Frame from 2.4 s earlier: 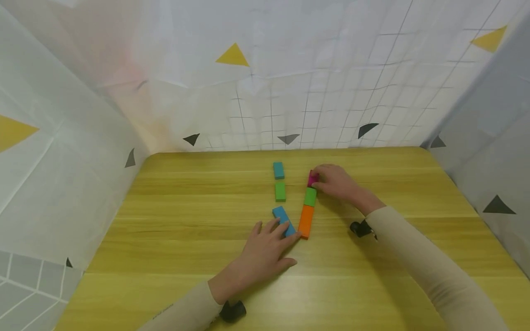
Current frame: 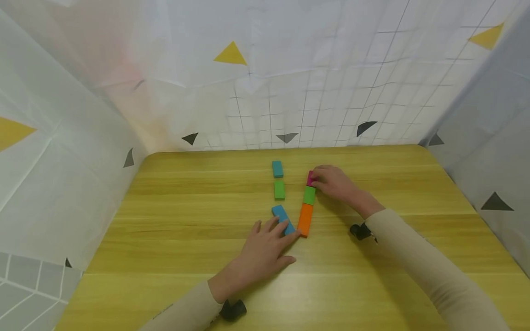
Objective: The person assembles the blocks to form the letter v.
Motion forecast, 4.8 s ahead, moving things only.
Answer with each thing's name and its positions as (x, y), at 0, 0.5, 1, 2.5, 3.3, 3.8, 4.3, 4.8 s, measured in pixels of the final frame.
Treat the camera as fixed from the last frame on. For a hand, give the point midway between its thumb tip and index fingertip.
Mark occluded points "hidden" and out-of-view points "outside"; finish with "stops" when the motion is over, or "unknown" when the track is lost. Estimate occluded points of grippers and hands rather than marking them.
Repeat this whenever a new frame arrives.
left hand: (304, 246) (304, 246) (304, 246) (302, 240) (300, 227) (292, 215) (286, 202) (286, 196)

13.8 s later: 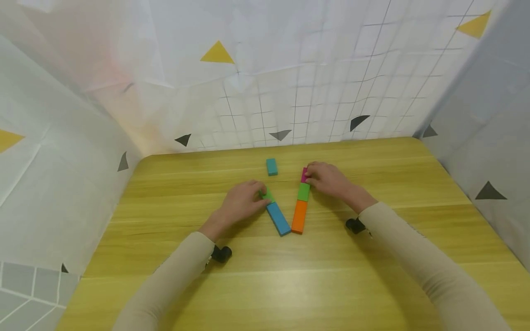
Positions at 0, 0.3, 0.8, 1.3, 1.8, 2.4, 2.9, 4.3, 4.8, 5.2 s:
left hand: (273, 200) (274, 200) (274, 201) (273, 199) (273, 191) (272, 184) (272, 177) (281, 171) stops

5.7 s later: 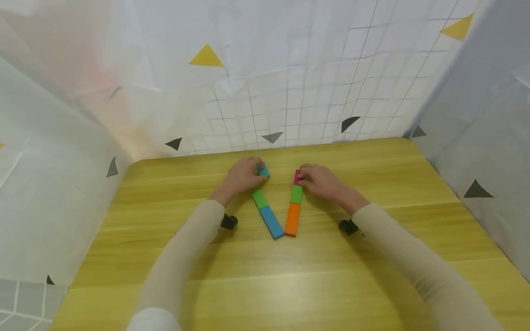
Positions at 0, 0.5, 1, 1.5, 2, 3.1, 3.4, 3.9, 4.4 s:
short teal-blue block: (263, 172) (261, 175) (258, 177) (256, 177) (252, 179) stops
left hand: (271, 174) (269, 178) (265, 181) (262, 182) (259, 183) stops

